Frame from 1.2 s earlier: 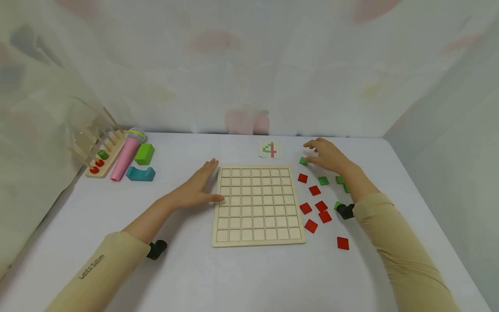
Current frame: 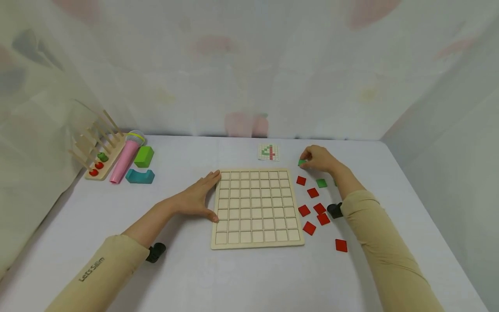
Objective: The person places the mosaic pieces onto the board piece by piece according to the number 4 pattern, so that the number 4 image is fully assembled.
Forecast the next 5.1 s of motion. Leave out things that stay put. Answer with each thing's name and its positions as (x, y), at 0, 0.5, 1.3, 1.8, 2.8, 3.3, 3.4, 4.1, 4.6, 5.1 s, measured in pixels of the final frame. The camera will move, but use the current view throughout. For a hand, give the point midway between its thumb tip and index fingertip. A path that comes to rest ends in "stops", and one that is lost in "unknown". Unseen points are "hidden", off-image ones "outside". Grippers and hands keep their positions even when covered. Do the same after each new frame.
mint green square mosaic tile: (302, 163) (301, 162) (278, 163) (265, 167) (264, 175) stops
right hand: (297, 162) (297, 162) (270, 161) (258, 165) (257, 172) (257, 172) (257, 172) (270, 166) (298, 165) (314, 175)

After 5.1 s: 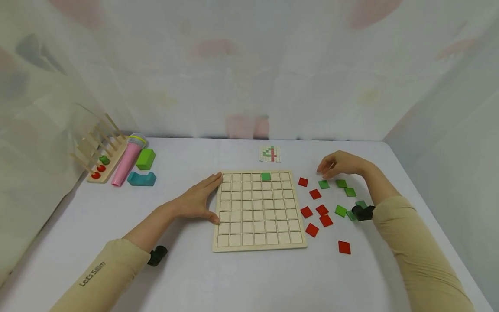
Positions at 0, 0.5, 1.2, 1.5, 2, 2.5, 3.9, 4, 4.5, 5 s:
mint green square mosaic tile: (324, 184) (324, 184) (323, 184) (324, 184) (324, 183) (318, 175) (266, 178) (265, 178) (257, 183) (256, 186)
right hand: (316, 176) (319, 183) (318, 186) (318, 186) (320, 185) (314, 174) (262, 175) (259, 176) (252, 180) (251, 183)

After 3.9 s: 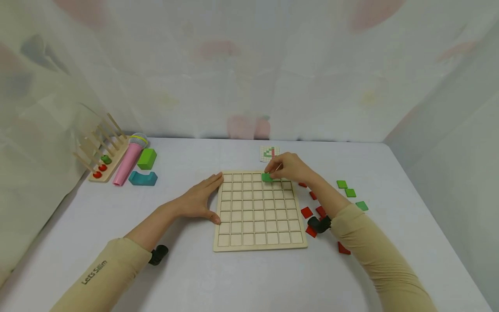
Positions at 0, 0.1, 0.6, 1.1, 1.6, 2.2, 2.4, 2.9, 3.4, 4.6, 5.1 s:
mint green square mosaic tile: (267, 178) (266, 178) (258, 183) stops
right hand: (263, 175) (260, 176) (253, 180) (251, 183) (251, 184) (251, 184) (251, 180) (268, 168) (298, 164) (335, 182) (335, 185)

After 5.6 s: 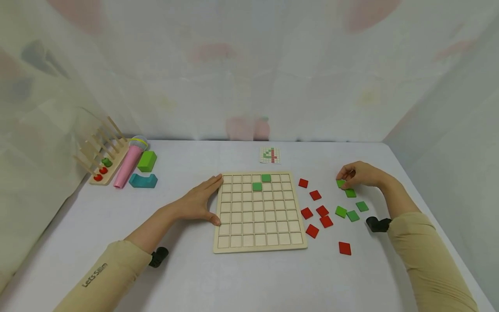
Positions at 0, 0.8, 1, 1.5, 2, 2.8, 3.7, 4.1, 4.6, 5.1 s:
lime green square mosaic tile: (342, 184) (341, 184) (341, 184) (332, 178) (305, 172) (265, 180) (248, 193) stops
right hand: (334, 185) (334, 183) (335, 185) (327, 177) (301, 169) (260, 178) (242, 191) stops

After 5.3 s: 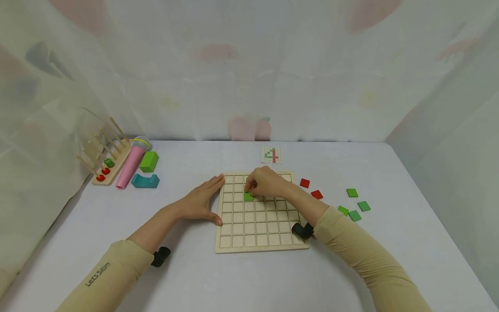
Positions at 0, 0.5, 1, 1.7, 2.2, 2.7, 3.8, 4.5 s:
lime green square mosaic tile: (352, 192) (352, 192) (352, 192) (352, 192) (352, 192) (353, 192) (346, 188) (317, 184)
right hand: (242, 194) (263, 177) (309, 171) (341, 183) (347, 190) (347, 193) (342, 187) (312, 183)

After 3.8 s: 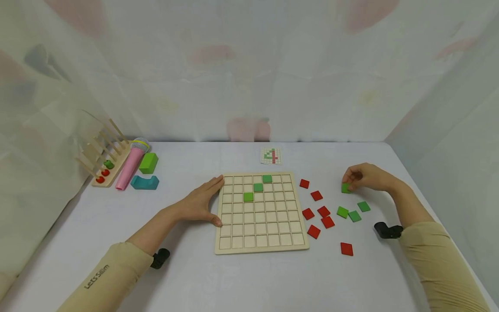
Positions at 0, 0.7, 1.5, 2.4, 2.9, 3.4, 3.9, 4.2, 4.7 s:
lime green square mosaic tile: (345, 188) (316, 185) (270, 191) (241, 202) (238, 207) stops
right hand: (342, 187) (312, 183) (264, 189) (234, 199) (232, 204) (231, 206) (232, 205) (240, 193) (273, 178)

